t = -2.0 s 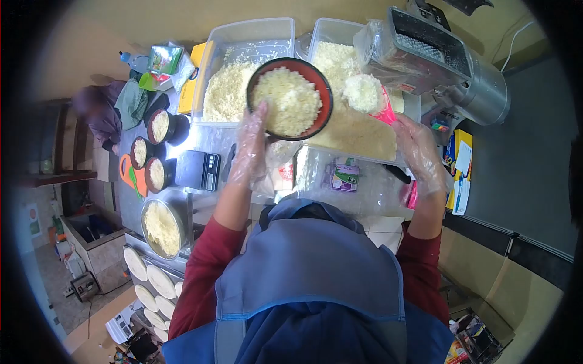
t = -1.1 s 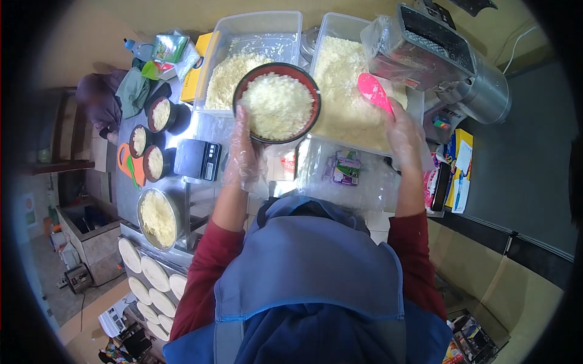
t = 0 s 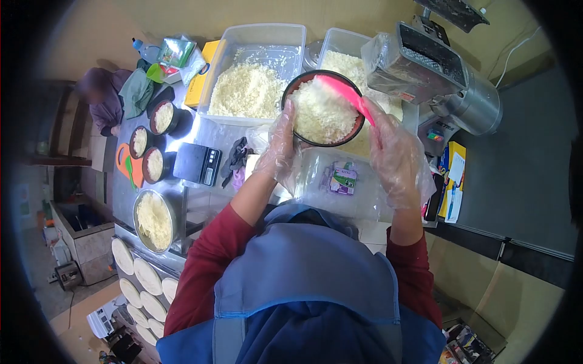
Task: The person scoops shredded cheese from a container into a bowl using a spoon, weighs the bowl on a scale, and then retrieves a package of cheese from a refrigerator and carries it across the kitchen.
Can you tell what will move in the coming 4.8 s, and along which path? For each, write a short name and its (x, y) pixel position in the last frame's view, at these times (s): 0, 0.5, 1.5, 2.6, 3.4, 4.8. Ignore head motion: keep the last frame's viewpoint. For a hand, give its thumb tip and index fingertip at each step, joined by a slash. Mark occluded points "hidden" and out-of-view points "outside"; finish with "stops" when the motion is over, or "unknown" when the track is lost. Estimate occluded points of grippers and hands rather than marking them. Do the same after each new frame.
red and black bowl of shredded cheese: (323, 108) (318, 109) (180, 158) (184, 165) stops
pink plastic spoon: (346, 94) (343, 98) (257, 77) (213, 93) (184, 147) (178, 167)
left hand: (287, 100)/(305, 102) (279, 101)/(303, 103) (161, 168)/(176, 166) (156, 196)/(165, 191) (159, 191)/(166, 188) (163, 194)/(174, 178)
right hand: (377, 130)/(373, 104) (371, 128)/(368, 101) (268, 102)/(273, 88) (221, 116)/(230, 104) (201, 149)/(194, 140) (189, 162)/(188, 158)

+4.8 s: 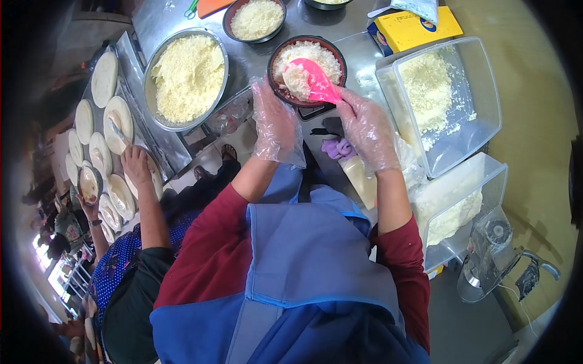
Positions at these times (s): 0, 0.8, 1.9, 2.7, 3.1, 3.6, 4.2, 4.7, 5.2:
pink plastic spoon: (315, 83) (451, 121) (322, 75) (460, 125) (440, 119) (438, 115) (318, 84) (359, 75) (366, 76)
left hand: (251, 83)/(278, 70) (252, 78)/(279, 67) (240, 84)/(260, 74) (246, 78)/(265, 69) (250, 80)/(266, 70) (246, 81)/(261, 71) (249, 81)/(266, 69) (249, 80)/(264, 71) (264, 80)/(269, 70)
right hand: (341, 104)/(338, 90) (449, 145)/(454, 135) (354, 109)/(349, 85) (462, 163)/(468, 147) (442, 140)/(446, 133) (443, 138)/(440, 133) (353, 115)/(348, 90) (383, 115)/(383, 91) (388, 115)/(391, 93)

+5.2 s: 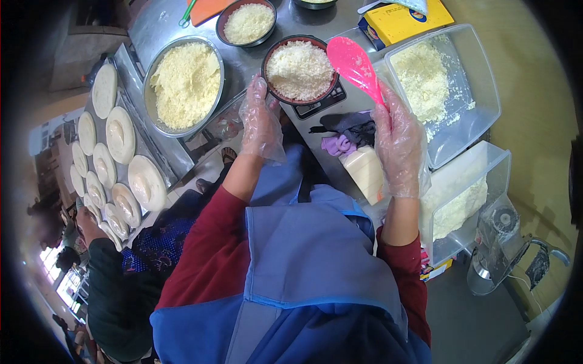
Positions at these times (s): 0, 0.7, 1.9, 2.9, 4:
red and black bowl of shredded cheese: (300, 70) (300, 71) (143, 20) hidden hidden
pink plastic spoon: (355, 68) (424, 91) (430, 113) (465, 198) hidden
dark refrigerator door: hidden hidden hidden (419, 348) (371, 360)
left hand: (258, 81)/(264, 72) (278, 83)/(274, 71) (144, 46)/(147, 34) (216, 3)/outside (368, 347)/(374, 350)
right hand: (381, 106)/(383, 83) (430, 126)/(436, 102) (431, 143)/(442, 128) (426, 315)/(430, 314) (400, 353)/(397, 349)

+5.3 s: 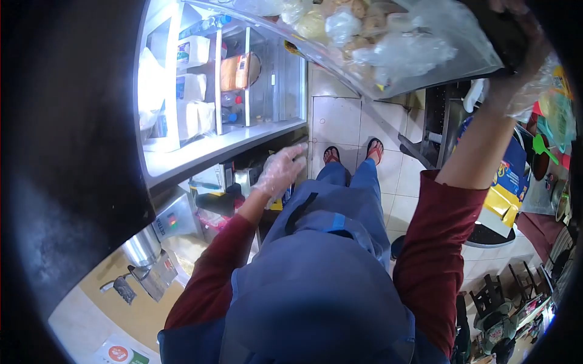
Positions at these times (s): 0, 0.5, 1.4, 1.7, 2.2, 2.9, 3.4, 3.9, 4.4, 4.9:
dark refrigerator door: (392, 45) (321, 4) (367, 27) (358, 23) (237, 63) (262, 90) (262, 90) (262, 90) hidden hidden
orange cheese package: (235, 73) (236, 72) (251, 65) (304, 98) (354, 177) (393, 268) (450, 333) (501, 331) (516, 321) (520, 331)
left hand: (302, 159)/(302, 146) (243, 83)/(245, 85) (249, 75)/(250, 75) (298, 106)/(299, 103) (329, 187)/(339, 177) (362, 222)/(368, 214) (440, 309)/(445, 292) (489, 310)/(491, 295) (520, 280)/(523, 271) (532, 282)/(535, 273)

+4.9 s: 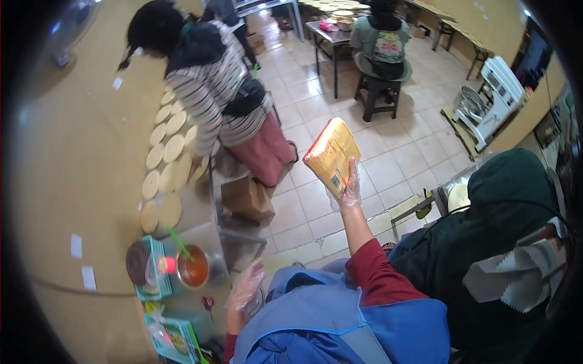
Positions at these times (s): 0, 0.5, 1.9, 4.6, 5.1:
orange cheese package: (332, 157) (399, 170) (464, 103) (406, 29) (405, 31)
left hand: (264, 274)/(260, 260) (286, 152)/(287, 145) (401, 80)/(400, 83) unknown
right hand: (354, 159)/(339, 153) (417, 187)/(408, 181) (473, 117)/(468, 121) (406, 35)/(404, 38) (404, 39)/(402, 41)

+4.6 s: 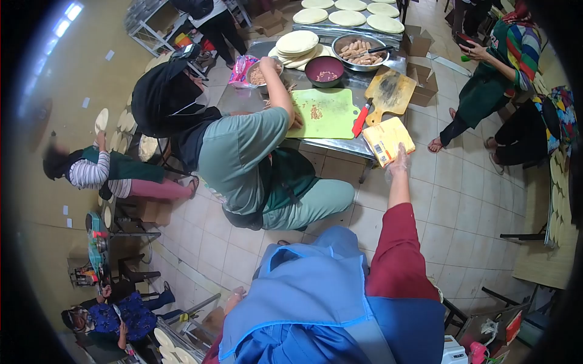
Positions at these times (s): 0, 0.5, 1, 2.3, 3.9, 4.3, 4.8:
right hand: (400, 142)/(398, 142) (389, 147)/(391, 144) (387, 206)/(382, 211) (273, 245)/(276, 242) (183, 204)/(185, 203) (177, 199)/(178, 196) (206, 202)/(209, 200)

